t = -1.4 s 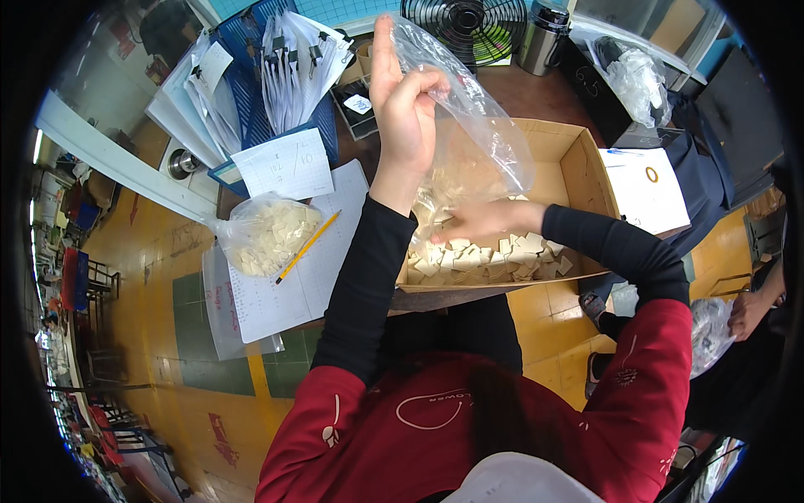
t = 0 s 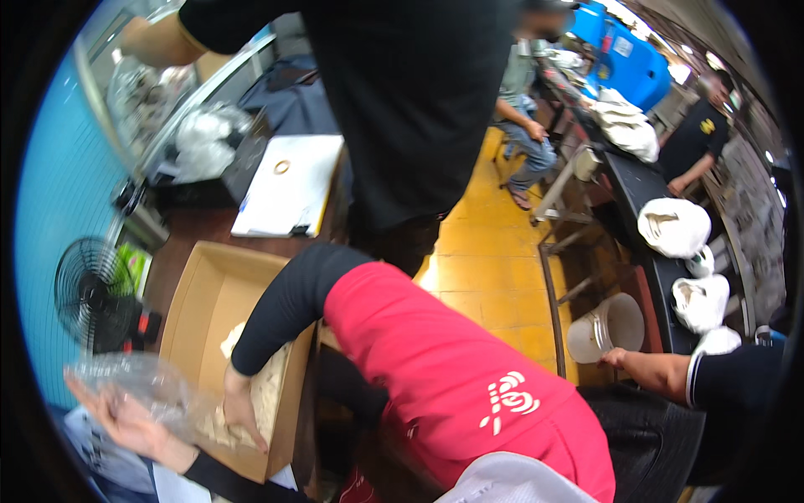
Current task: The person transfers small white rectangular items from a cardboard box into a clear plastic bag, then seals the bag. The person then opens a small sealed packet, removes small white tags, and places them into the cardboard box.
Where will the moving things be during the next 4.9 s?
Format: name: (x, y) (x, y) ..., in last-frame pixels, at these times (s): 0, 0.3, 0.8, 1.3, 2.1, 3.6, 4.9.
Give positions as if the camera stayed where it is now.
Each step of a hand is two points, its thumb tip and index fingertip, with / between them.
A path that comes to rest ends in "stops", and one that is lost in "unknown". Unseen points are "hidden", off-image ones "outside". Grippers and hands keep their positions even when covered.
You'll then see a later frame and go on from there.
clear plastic bag with red writing: (157, 392) (171, 392) (182, 390) (183, 387) (188, 378) hidden hidden
handful of small white pieces: hidden hidden hidden (291, 436) (227, 285) hidden hidden
left hand: (94, 393)/(69, 373) (120, 408)/(76, 385) (118, 390)/(92, 376) (130, 385)/(96, 374) (156, 356)/(116, 325) unknown
right hand: (264, 453)/(245, 431) (303, 450)/(268, 446) (300, 433)/(264, 426) (310, 433)/(292, 447) (218, 302)/(215, 295) (288, 365)/(280, 333) (293, 453)/(277, 450)

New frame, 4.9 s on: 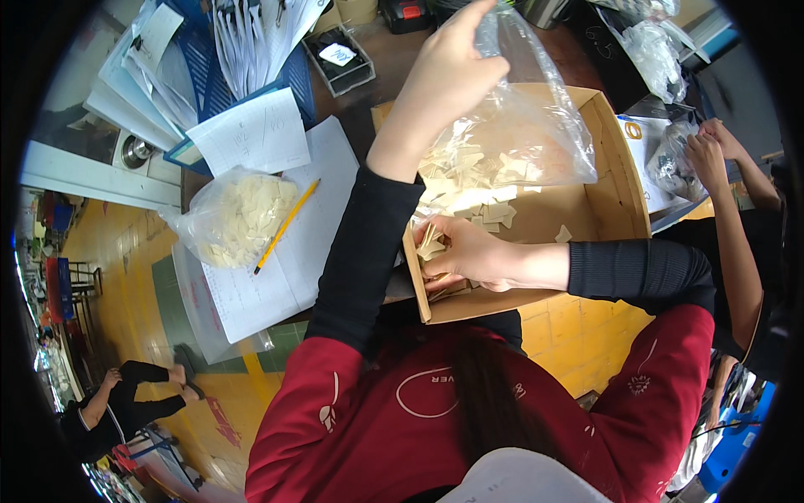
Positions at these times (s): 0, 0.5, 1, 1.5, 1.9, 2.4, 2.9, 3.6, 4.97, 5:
clear plastic bag with red writing: hidden (515, 132) (525, 145) (523, 135) (506, 129) (498, 125) (469, 109) (491, 120) (474, 120) (478, 123)
handful of small white pieces: (433, 245) (539, 237) (629, 155) hidden hidden hidden hidden hidden hidden hidden
right hand: (425, 275)/(410, 247) (531, 250)/(524, 230) (630, 181)/(636, 171) (567, 122)/(523, 93) (599, 111)/(551, 52) (647, 117)/(523, 47) (531, 179)/(525, 153) (441, 275)/(423, 228) (478, 285)/(458, 282) (484, 288)/(462, 287)

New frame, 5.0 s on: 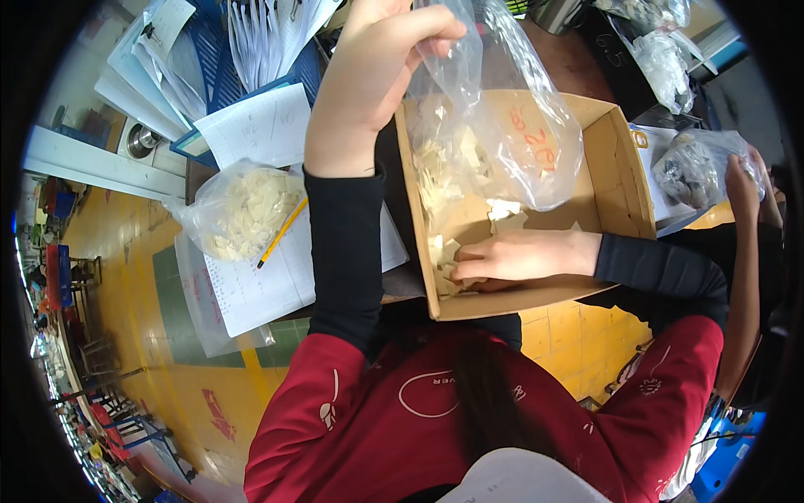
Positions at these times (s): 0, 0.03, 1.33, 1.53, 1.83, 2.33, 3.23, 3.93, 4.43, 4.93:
clear plastic bag with red writing: (487, 119) (492, 122) (532, 115) (514, 110) (515, 112) (502, 117) (498, 123) (495, 110) (500, 107) (507, 107)
handful of small white pieces: hidden hidden hidden hidden hidden hidden (449, 266) (435, 252) (435, 260) (480, 263)
left hand: (448, 6)/outside (452, 9)/outside (519, 97)/outside (471, 54)/outside (456, 30)/outside (435, 33)/outside (395, 11)/outside (426, 29)/outside (426, 32)/outside (437, 32)/outside
right hand: (483, 284)/(463, 280) (488, 287)/(466, 285) (557, 143)/(540, 111) (635, 117)/(616, 106) (527, 196)/(533, 166) (559, 241)/(577, 216) (451, 301)/(438, 247) (442, 290)/(429, 238) (440, 282)/(432, 257) (489, 270)/(470, 257)

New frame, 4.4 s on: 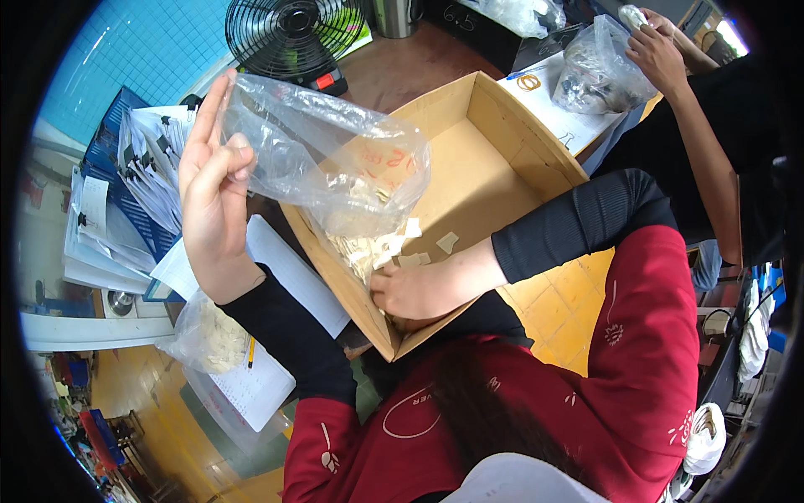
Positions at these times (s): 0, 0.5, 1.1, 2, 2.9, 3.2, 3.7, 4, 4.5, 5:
clear plastic bag with red writing: (339, 161) (338, 161) (359, 168) (320, 170) (322, 197) (350, 183) (353, 178) (357, 177) (359, 188) (351, 192)
handful of small white pieces: (389, 302) (426, 286) (478, 103) hidden hidden hidden hidden hidden hidden hidden
handful of small white pieces: hidden hidden hidden hidden (407, 299) (407, 299) (398, 316) (409, 311) (387, 324) (387, 314)
left hand: (241, 150)/(226, 81) (244, 148)/(229, 79) (321, 153)/(299, 59) (217, 152)/(194, 96) (160, 163)/(126, 158) (239, 134)/(191, 129) (261, 134)/(218, 119) (270, 134)/(230, 116) (265, 137)/(227, 119) (245, 134)/(214, 113)
right hand: (403, 319)/(387, 300) (436, 289)/(416, 285) (458, 118)/(456, 100) (462, 204)/(459, 181) (454, 286)/(445, 250) (452, 275)/(420, 235) (413, 326)/(370, 298) (419, 292)/(406, 258) (387, 338)/(379, 312) (387, 323)/(378, 304)

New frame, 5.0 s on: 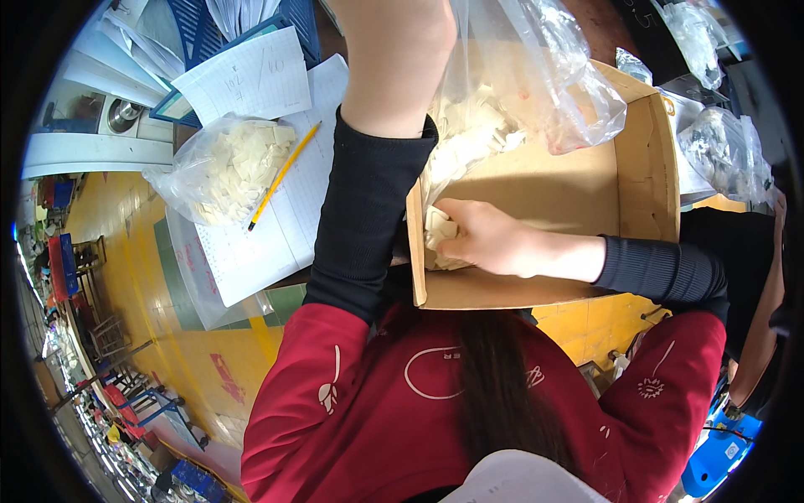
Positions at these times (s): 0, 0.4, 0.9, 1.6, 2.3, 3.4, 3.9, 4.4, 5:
clear plastic bag with red writing: (515, 88) (505, 81) (509, 86) (490, 72) (484, 110) (472, 118) (477, 118) (481, 117) (495, 102)
handful of small white pieces: (440, 233) (611, 192) (530, 54) hidden hidden hidden hidden hidden hidden
few small white pieces: hidden (436, 253) (436, 253) (436, 253) (436, 253) (443, 245) (464, 220) (616, 187) hidden
right hand: (438, 244)/(435, 217) (611, 168)/(594, 144) (540, 76)/(524, 15) (606, 98)/(585, 53) (587, 269)/(581, 237) (461, 253)/(442, 229) (493, 221)/(473, 209) (629, 172)/(606, 146) (595, 63)/(571, 21)

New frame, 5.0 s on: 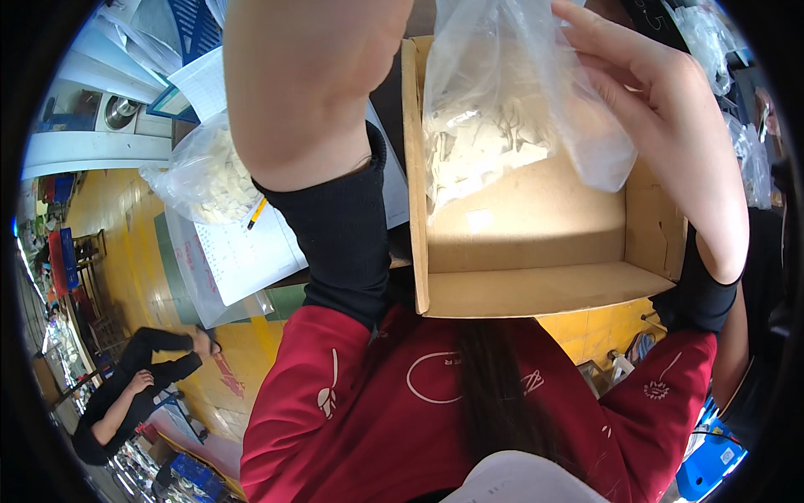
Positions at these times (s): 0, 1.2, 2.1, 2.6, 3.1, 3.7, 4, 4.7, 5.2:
clear plastic bag with red writing: (515, 107) (492, 89) (546, 113) (577, 48) hidden (86, 329) (53, 245) (709, 188) (634, 371)
shallow cardboard box: (540, 186) (540, 186) (540, 186) (545, 170) (525, 147) (532, 166) (569, 270) (629, 272) (629, 272)
right hand: (613, 66)/(590, 21) (535, 257)/(540, 254) (583, 207)/(575, 141) (584, 296)/(586, 274) (544, 276)/(538, 263) (563, 280)/(537, 253) (620, 357)/(658, 339) unknown

